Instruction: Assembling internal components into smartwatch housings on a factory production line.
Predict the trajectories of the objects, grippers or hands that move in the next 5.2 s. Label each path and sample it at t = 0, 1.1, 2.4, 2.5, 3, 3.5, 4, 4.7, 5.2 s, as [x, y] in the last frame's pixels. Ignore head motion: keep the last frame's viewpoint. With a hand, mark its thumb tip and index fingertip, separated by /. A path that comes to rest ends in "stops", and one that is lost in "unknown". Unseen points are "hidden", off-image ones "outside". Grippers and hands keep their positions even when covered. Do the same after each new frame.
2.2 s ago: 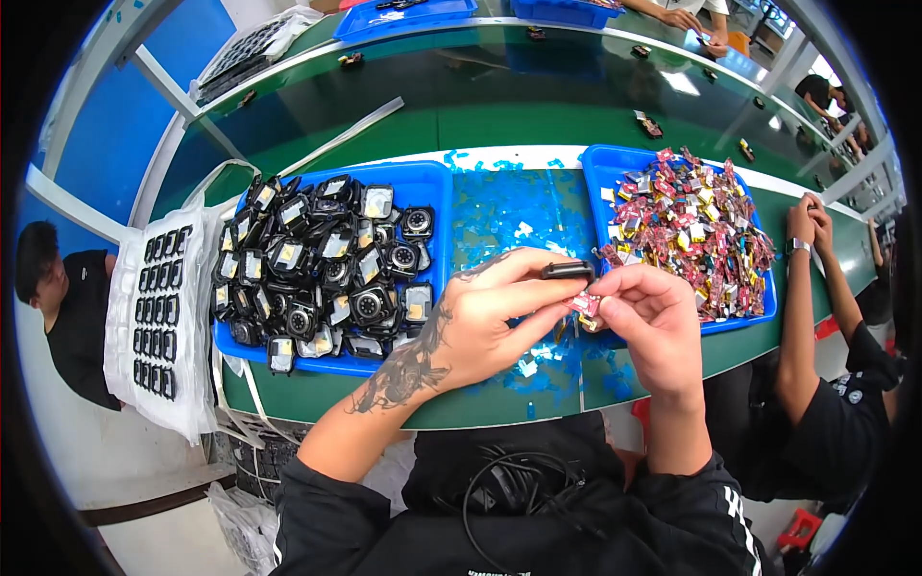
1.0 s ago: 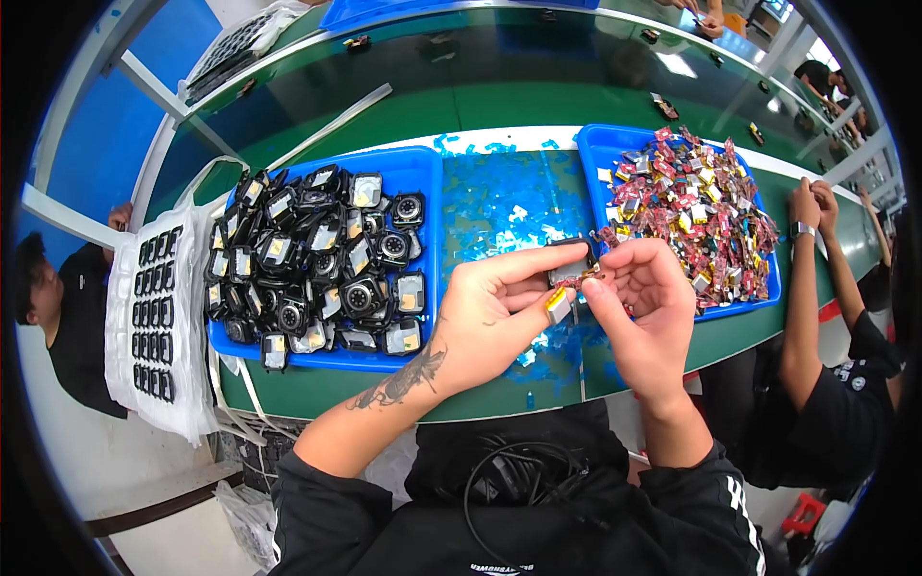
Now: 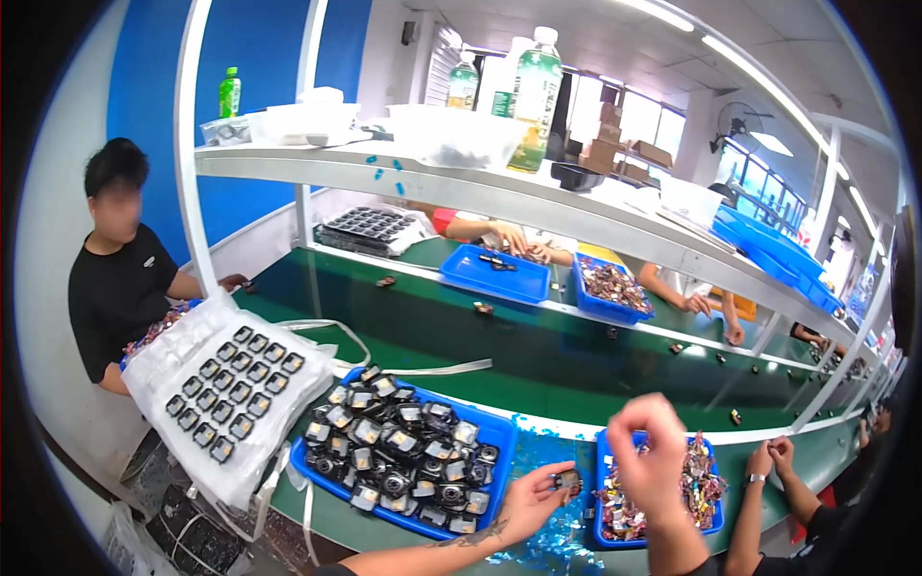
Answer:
black smartwatch housing: [568, 482] hidden hidden hidden hidden hidden [581, 531] [579, 503] [577, 478]
nested clear plastic tubs of spare parts: [458, 137] [434, 439] [438, 445] [438, 445] [438, 445] [438, 445] [436, 429] [432, 137] hidden
left hand: [565, 491]/[572, 465] [595, 517]/[604, 498] [592, 531]/[610, 513] [592, 531]/[611, 513] [590, 531]/[605, 518] [588, 527]/[607, 510] [579, 536]/[596, 517] [593, 532]/[602, 524] [573, 491]/[581, 460]
right hand: [604, 428]/[613, 425] [476, 500]/[467, 488] [444, 429]/[440, 421] [445, 428]/[442, 421] [439, 440]/[436, 431] [468, 399]/[472, 390] [472, 428]/[471, 419] [476, 84]/[486, 76] [627, 452]/[622, 451]

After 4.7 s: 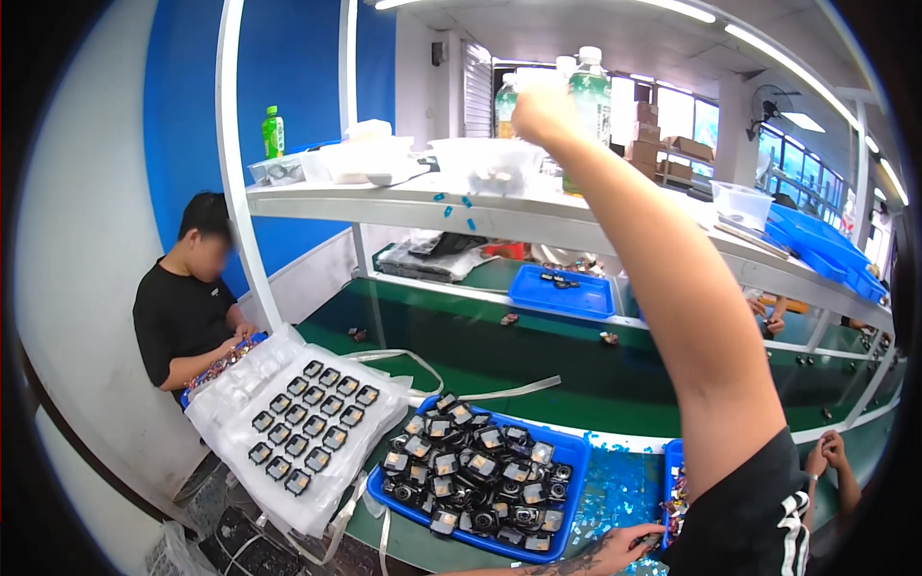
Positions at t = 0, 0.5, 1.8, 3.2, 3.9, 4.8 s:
black smartwatch housing: [644, 511] [643, 488] [640, 509] [639, 513] stops
red circuit board with wired battery: hidden [646, 501] [645, 524] [646, 534] stops
left hand: [655, 539]/[664, 530] [639, 501]/[647, 470] [640, 520]/[650, 492] [642, 532]/[652, 516] [638, 536]/[651, 520] [637, 537]/[651, 523]
right hand: [522, 106]/[530, 96] [691, 461]/[686, 461] [659, 506]/[662, 505] [658, 518]/[665, 517] [657, 521]/[665, 522] [664, 522]/[666, 522]

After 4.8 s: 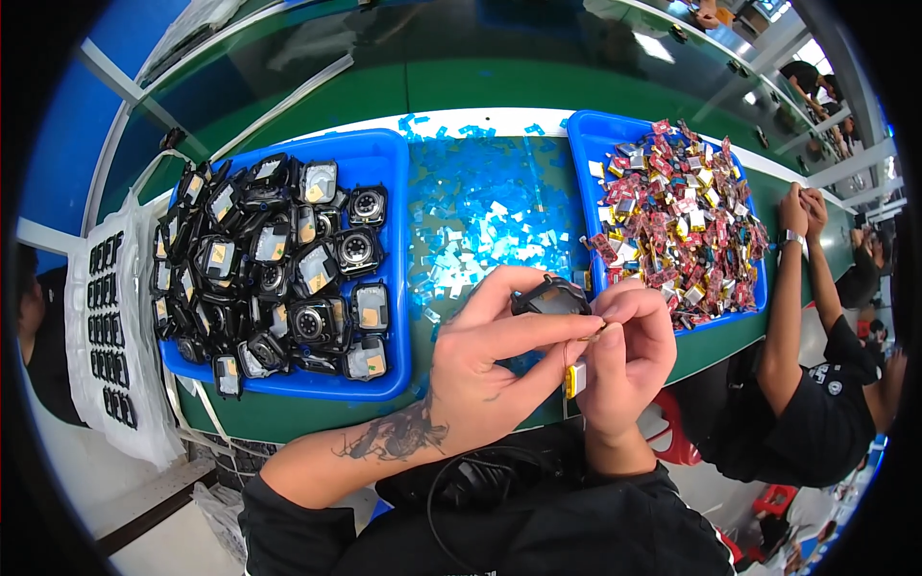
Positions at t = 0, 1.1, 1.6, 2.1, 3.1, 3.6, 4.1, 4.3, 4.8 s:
black smartwatch housing: [552, 302] [544, 304] [526, 281] [517, 266] [531, 281] [537, 286] [554, 308] stops
red circuit board with wired battery: [581, 356] [575, 368] [554, 333] [548, 308] [554, 325] [557, 332] [571, 354] stops
left hand: [557, 342]/[581, 319] [564, 353]/[583, 328] [550, 322]/[563, 291] [547, 293]/[549, 269] [557, 314]/[559, 287] [563, 318]/[567, 294] [572, 340]/[583, 317] [573, 336]/[578, 313] [570, 344]/[580, 319]
right hand: [608, 327]/[613, 315] [590, 347]/[598, 328] [625, 296]/[587, 291] [665, 381]/[630, 353] [628, 378]/[634, 370] [637, 372]/[641, 362] [644, 362]/[651, 364] [665, 349]/[670, 352] [628, 367]/[633, 365]

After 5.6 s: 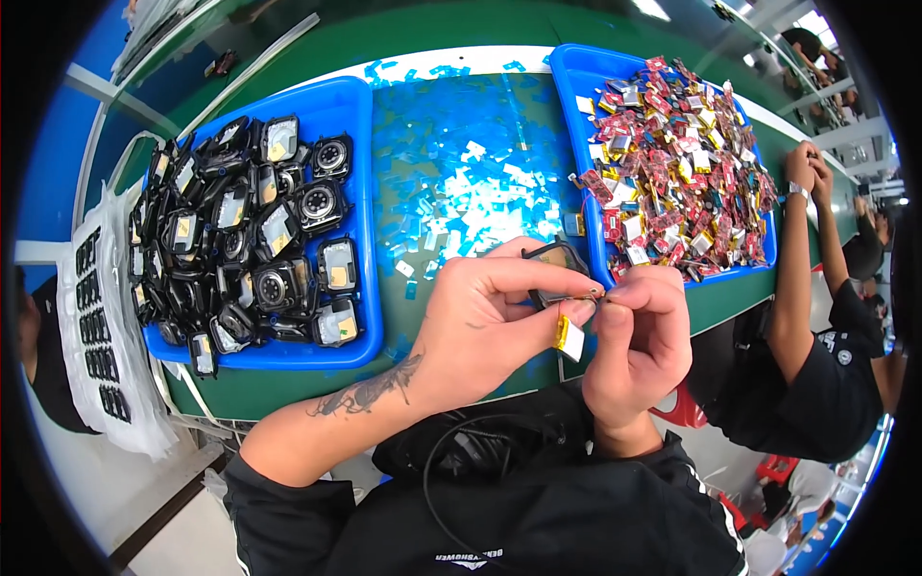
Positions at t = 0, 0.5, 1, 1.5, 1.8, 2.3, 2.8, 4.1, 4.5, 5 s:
black smartwatch housing: [556, 272] [568, 274] [574, 288] [565, 280] [563, 288] [559, 273] [563, 265] [248, 47] outside outside
red circuit board with wired battery: [573, 321] [583, 324] [588, 352] [581, 351] [578, 353] [572, 333] [577, 321] [414, 78] outside outside
left hand: [575, 314]/[590, 286] [585, 324]/[596, 297] [584, 344]/[605, 315] [580, 338]/[604, 311] [573, 334]/[603, 313] [570, 318]/[595, 289] [571, 308]/[598, 265] [460, 240]/[456, 160] unknown
right hand: [597, 300]/[613, 295] [605, 302]/[621, 289] [615, 323]/[628, 307] [640, 314]/[625, 300] [624, 316]/[620, 294] [606, 301]/[617, 278] [600, 301]/[625, 271] [557, 91]/[563, 52] [505, 23]/[525, 0] [541, 4]/outside

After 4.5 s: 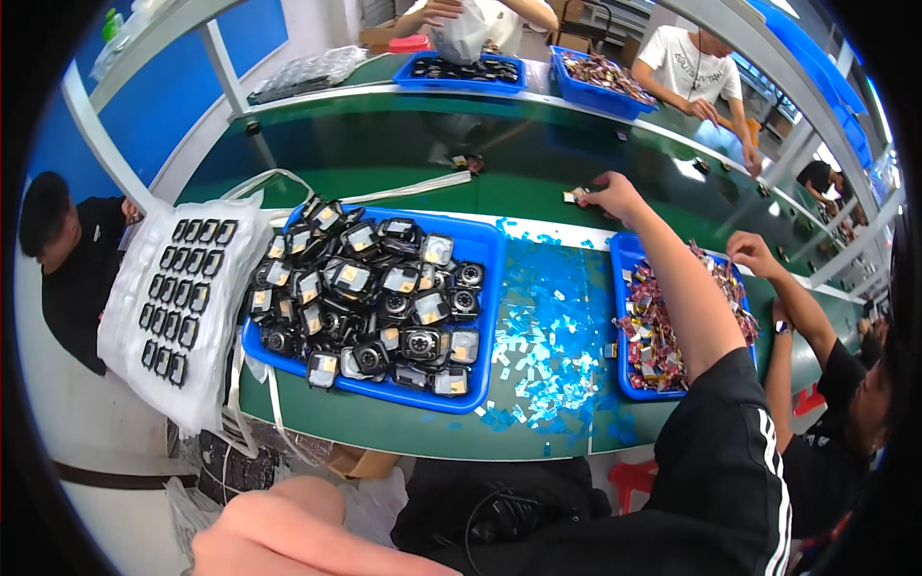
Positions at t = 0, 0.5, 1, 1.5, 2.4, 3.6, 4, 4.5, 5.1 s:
black smartwatch housing: [583, 196] [641, 214] stops
red circuit board with wired battery: [575, 196] [695, 226] stops
black smartwatch housing: hidden hidden [567, 284] [575, 313] [585, 337] [569, 329] [571, 347] [572, 328] [576, 357]
red circuit board with wired battery: hidden hidden [623, 322] [644, 340] [614, 370] [605, 338] [614, 352] [614, 344] [593, 369]
right hand: [579, 202]/[594, 183] [606, 192]/[618, 174] [633, 332]/[641, 323] [651, 342]/[650, 344] [620, 360]/[624, 346] [622, 344]/[621, 327] [616, 347]/[608, 335] [629, 343]/[628, 328] [598, 380]/[598, 370]

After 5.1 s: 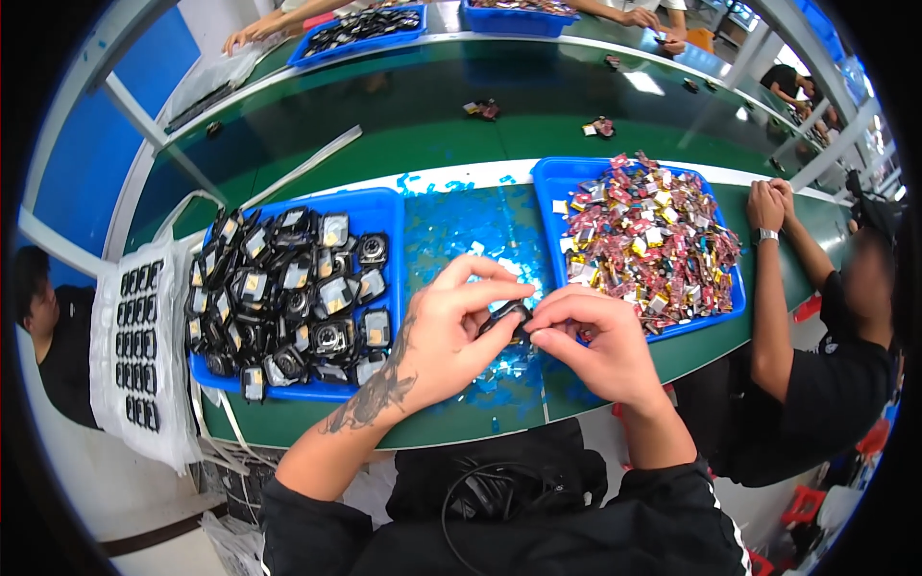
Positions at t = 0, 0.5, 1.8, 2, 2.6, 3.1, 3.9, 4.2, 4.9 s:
black smartwatch housing: [504, 321] [499, 291] [534, 275] [534, 283] [530, 277] [527, 299] [539, 296] [543, 292] [485, 126]
red circuit board with wired battery: [529, 331] [511, 312] [532, 310] [530, 314] [536, 310] [536, 335] [530, 328] [534, 320] [473, 129]
left hand: [508, 319]/[519, 292] [525, 337]/[505, 255] [518, 308]/[526, 264] [520, 314]/[529, 265] [506, 298]/[525, 259] [524, 332]/[533, 311] [529, 325]/[539, 259] [524, 323]/[512, 245] [554, 376]/[608, 393]
right hand: [537, 343]/[534, 331] [535, 306]/[519, 300] [536, 302]/[541, 291] [538, 302]/[551, 304] [552, 324]/[555, 299] [569, 321]/[570, 309] [548, 314]/[573, 281] [536, 312]/[551, 265] [478, 111]/[489, 95]

